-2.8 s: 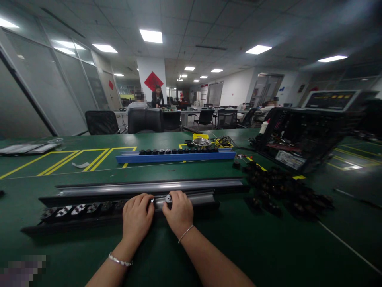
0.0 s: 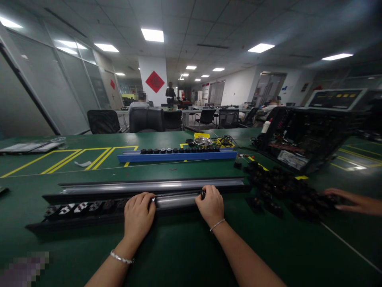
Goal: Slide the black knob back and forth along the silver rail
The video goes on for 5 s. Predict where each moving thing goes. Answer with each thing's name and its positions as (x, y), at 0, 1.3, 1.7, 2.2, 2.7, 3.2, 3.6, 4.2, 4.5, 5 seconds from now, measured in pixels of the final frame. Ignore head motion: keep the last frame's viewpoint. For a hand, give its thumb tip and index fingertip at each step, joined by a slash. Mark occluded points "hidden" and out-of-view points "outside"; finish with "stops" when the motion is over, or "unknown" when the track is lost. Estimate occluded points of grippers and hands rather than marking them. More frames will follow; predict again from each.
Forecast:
black knob-like socket module: (204, 193) (216, 190) (219, 190) (221, 189) (243, 197) hidden hidden hidden hidden hidden
black knob-like socket module: (153, 199) (153, 199) (153, 199) (153, 199) (153, 199) (153, 199) (153, 199) (145, 202) stops
left hand: (152, 202)/(154, 197) (152, 202)/(154, 197) (152, 202)/(154, 196) (152, 202)/(154, 196) (152, 202)/(153, 195) (150, 201)/(150, 192) (133, 197)/(135, 193) (138, 197)/(140, 196) (139, 198)/(139, 199) (138, 199)/(138, 201)
right hand: (202, 196)/(203, 192) (214, 193)/(215, 189) (218, 193)/(219, 188) (219, 192)/(220, 188) (240, 199)/(241, 196) (245, 203)/(245, 196) (223, 199)/(220, 189) (143, 206)/(144, 197) (144, 204)/(145, 202) (144, 206)/(145, 203)

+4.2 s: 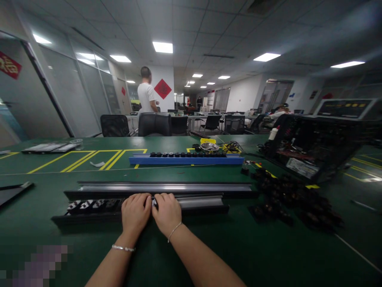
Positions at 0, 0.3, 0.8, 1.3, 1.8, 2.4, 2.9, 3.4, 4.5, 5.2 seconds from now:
black knob-like socket module: (155, 203) (155, 203) (155, 203) (156, 204) (160, 204) (165, 203) (169, 203) (174, 203) (186, 203) (191, 203)
right hand: (153, 206)/(154, 198) (155, 204)/(155, 203) (154, 206)/(155, 203) (155, 207)/(156, 204) (160, 207)/(159, 204) (165, 208)/(164, 203) (169, 207)/(169, 203) (175, 206)/(174, 203) (187, 205)/(185, 201) (192, 205)/(190, 201)

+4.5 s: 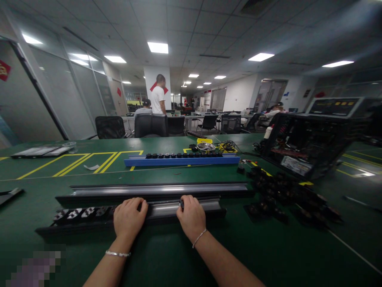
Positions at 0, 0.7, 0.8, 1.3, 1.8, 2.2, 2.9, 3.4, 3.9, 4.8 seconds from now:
black knob-like socket module: (182, 205) (187, 204) (188, 204) (193, 204) (196, 203) (196, 203) (202, 202) (204, 203) (209, 203) (217, 201)
right hand: (183, 206)/(181, 202) (188, 206)/(186, 202) (189, 206)/(187, 202) (193, 205)/(191, 201) (197, 205)/(194, 200) (197, 205)/(194, 200) (201, 204)/(201, 196) (202, 203)/(206, 203) (207, 204)/(211, 203) (214, 202)/(217, 201)

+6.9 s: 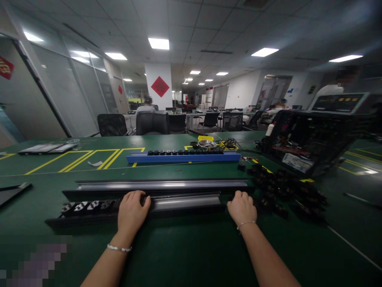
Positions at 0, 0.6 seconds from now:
right hand: (234, 201)/(236, 197) (204, 204)/(206, 199)

